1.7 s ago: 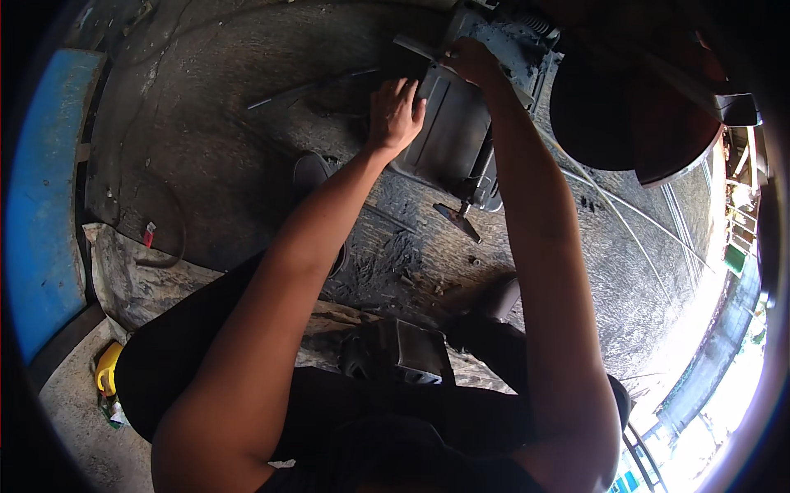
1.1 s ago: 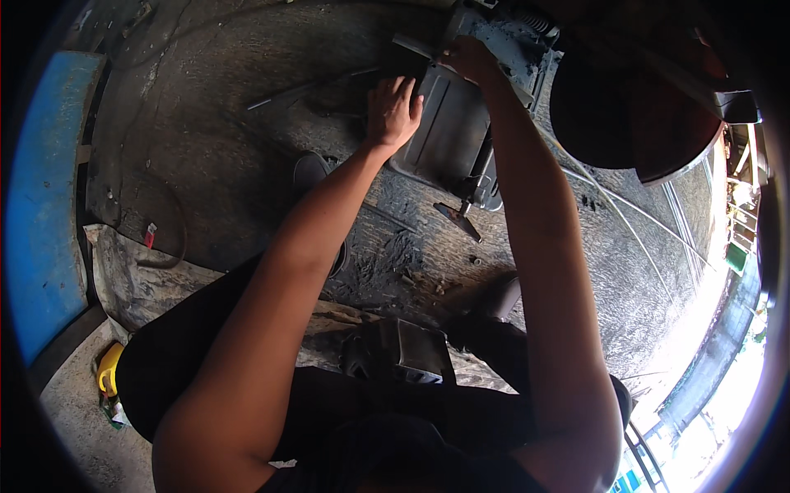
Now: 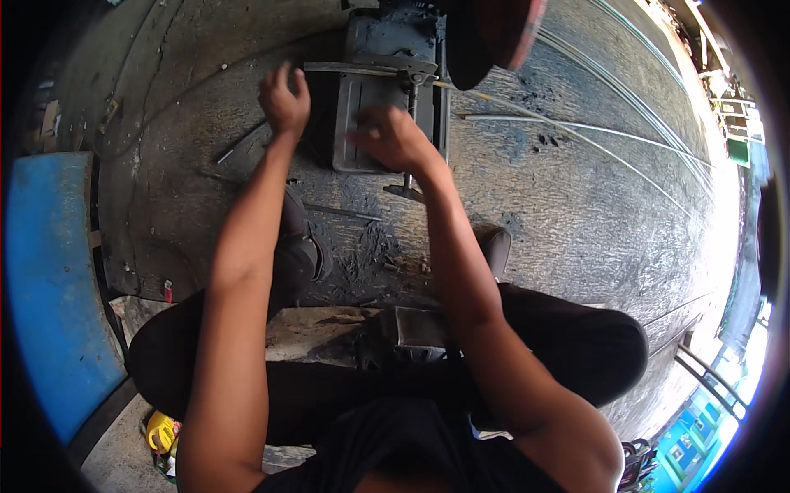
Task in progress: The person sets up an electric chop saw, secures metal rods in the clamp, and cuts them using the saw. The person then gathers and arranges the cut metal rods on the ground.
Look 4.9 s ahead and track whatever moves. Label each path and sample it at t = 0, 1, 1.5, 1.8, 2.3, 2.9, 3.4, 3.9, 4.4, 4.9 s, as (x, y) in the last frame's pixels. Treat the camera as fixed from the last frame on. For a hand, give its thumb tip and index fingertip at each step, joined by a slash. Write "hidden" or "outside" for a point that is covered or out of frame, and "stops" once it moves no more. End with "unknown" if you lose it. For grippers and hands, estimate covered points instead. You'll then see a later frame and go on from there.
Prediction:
red electric chop saw: (488, 27) outside (465, 10) (463, 29) (458, 42) (453, 48) (449, 52) (446, 52) (441, 53) (449, 67)
left hand: (299, 72)/(288, 63) outside outside outside (433, 24)/outside (437, 39)/outside (437, 44)/outside (436, 50)/(406, 3) (428, 51)/(405, 0) (461, 48)/(428, 1)
right hand: (352, 140)/(358, 119) (478, 9)/outside (464, 68)/(525, 39) (469, 78)/(516, 55) (457, 97)/(504, 69) (453, 103)/(500, 75) (456, 103)/(498, 77) (460, 102)/(498, 81) (458, 105)/(499, 82) (415, 183)/(429, 177)

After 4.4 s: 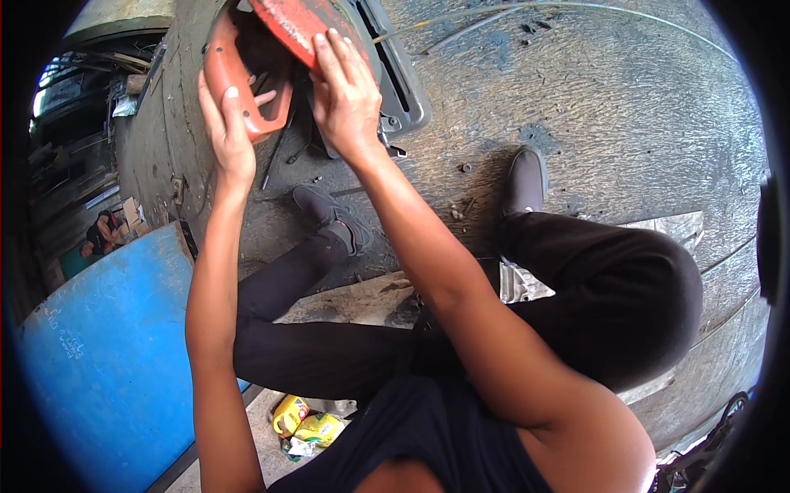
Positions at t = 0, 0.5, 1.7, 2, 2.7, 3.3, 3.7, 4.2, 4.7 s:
red electric chop saw: (284, 52) (298, 59) (294, 103) (294, 100) (282, 80) (287, 77) (278, 93) (280, 103) (277, 107)
metal clamp crank handle: (394, 152) (400, 143) (384, 152) (400, 140) (392, 149) (371, 161) stops
left hand: (231, 88)/(213, 64) (252, 60)/(233, 43) (228, 91)/(274, 62) (238, 93)/(284, 76) (266, 100)/(276, 76) (259, 93)/(277, 69) (237, 102)/(282, 99) (231, 106)/(277, 102) (227, 112)/(272, 108)
right hand: (323, 75)/(322, 37) (406, 140)/(423, 127) (408, 138)/(410, 135) (426, 132)/(420, 133) (401, 142)/(410, 139) (383, 153)/(396, 135) (374, 151)/(398, 133) (377, 148)/(390, 140) (389, 140)/(400, 144)

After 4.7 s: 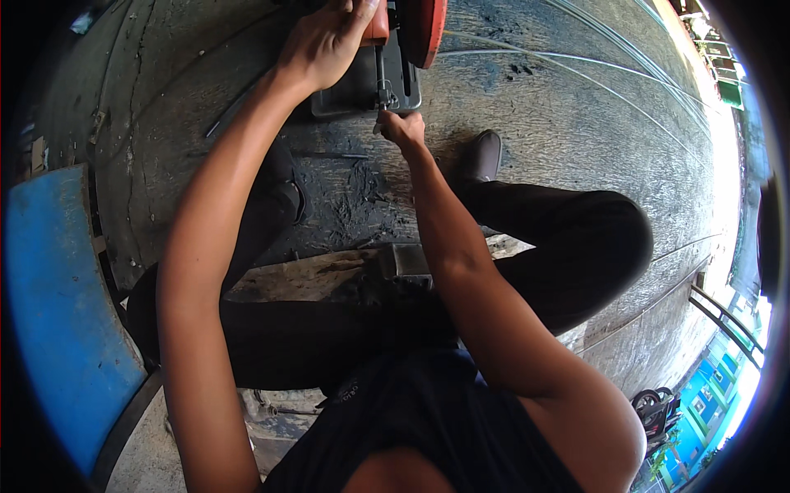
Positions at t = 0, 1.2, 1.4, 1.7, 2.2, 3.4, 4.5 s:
red electric chop saw: (401, 25) outside outside outside outside outside outside
left hand: outside/(370, 24) (375, 5)/(371, 22) (381, 11)/(379, 18) (384, 18)/(379, 19) (384, 32)/(378, 26) (221, 59)/(218, 26) (236, 90)/(229, 76)
right hand: (384, 114)/(386, 122) (395, 123)/(409, 129) (403, 116)/(409, 122) (416, 107)/(418, 115) (489, 15)/(494, 12) outside (314, 26)/(316, 26)

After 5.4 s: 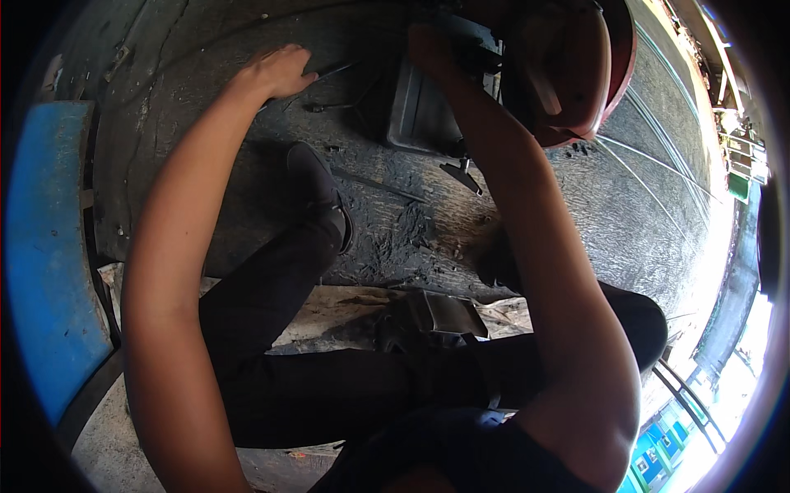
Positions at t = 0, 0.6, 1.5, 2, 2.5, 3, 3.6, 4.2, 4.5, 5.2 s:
short flat metal bar: hidden hidden hidden hidden hidden (407, 32) (394, 25) (327, 106) (331, 122) (349, 145)
right hand: (412, 40)/(412, 38) (394, 73)/(401, 67) (452, 177)/(457, 179) (428, 125)/(438, 122) (408, 44)/(411, 42) (401, 39)/(409, 37) (387, 28)/(394, 21) (301, 117)/(300, 117) (316, 132)/(314, 129) (452, 172)/(451, 167)

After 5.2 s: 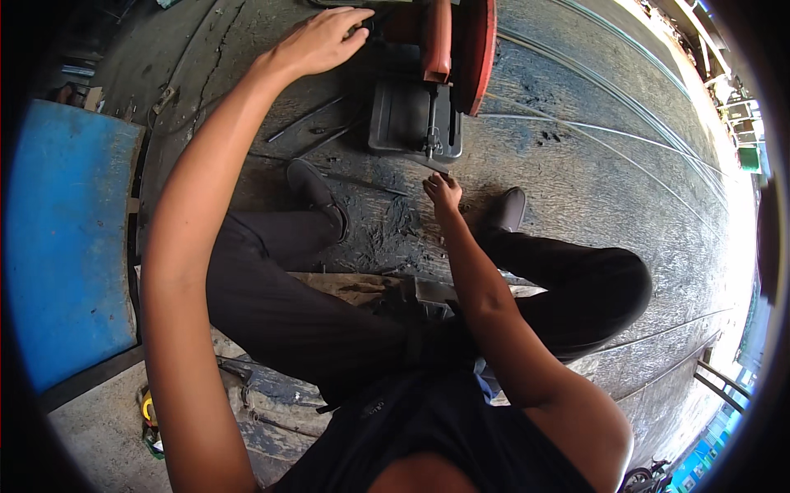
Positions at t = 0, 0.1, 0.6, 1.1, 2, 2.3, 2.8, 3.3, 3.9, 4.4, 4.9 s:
left hand: (365, 33)/(369, 10) (384, 35)/(390, 5) (425, 48)/(439, 11) (400, 47)/(404, 7) (367, 61)/(370, 26) (366, 62)/(369, 29) (347, 64)/(347, 31) (329, 79)/(329, 47) (309, 90)/(307, 61) (313, 93)/(311, 65) (324, 94)/(322, 67)
right hand: (431, 170)/(433, 169) (433, 169)/(438, 172) (435, 168)/(435, 164) (435, 166)/(433, 166) (417, 163)/(435, 167) (440, 153)/(425, 160) (439, 154)/(434, 162) (412, 166)/(433, 164) (412, 169)/(433, 163) (444, 157)/(425, 162) (443, 169)/(449, 177)

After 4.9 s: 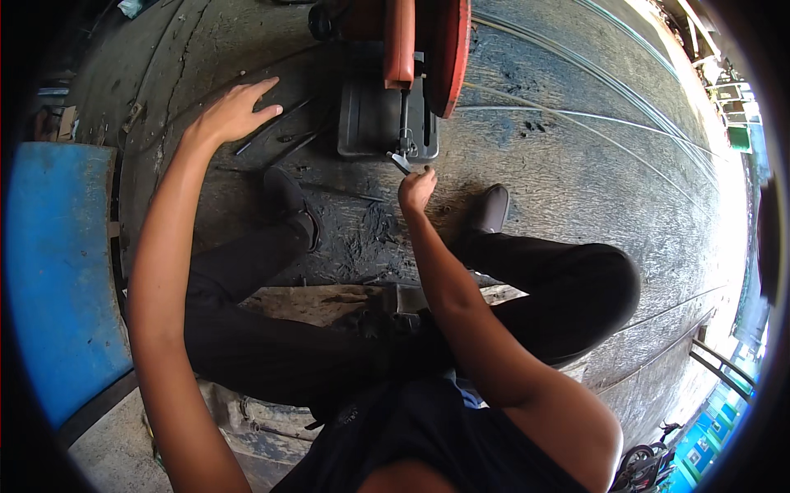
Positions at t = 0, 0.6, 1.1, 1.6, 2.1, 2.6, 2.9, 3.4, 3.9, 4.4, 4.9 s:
red electric chop saw: (412, 48) (412, 48) (412, 48) (412, 48) (412, 48) (412, 48) (412, 48) (412, 48) (412, 48) (412, 48) (390, 45)
left hand: (277, 109)/(274, 78) (266, 109)/(263, 78) (283, 94)/(275, 64) (330, 160)/(321, 140) (369, 158)/(373, 153) (332, 151)/(330, 149) (339, 147)/(336, 145) (320, 146)/(315, 145) (341, 129)/(333, 123) (341, 130)/(335, 133) (393, 7)/(373, 22)
right hand: (417, 168)/(424, 175) (403, 156)/(391, 159) (424, 158)/(422, 164) (411, 162)/(402, 161) (385, 170)/(402, 169) (390, 163)/(401, 170) (393, 159)/(406, 164) (393, 163)/(397, 173) (393, 163)/(402, 168) (402, 162)/(396, 161) (478, 35)/(481, 33)

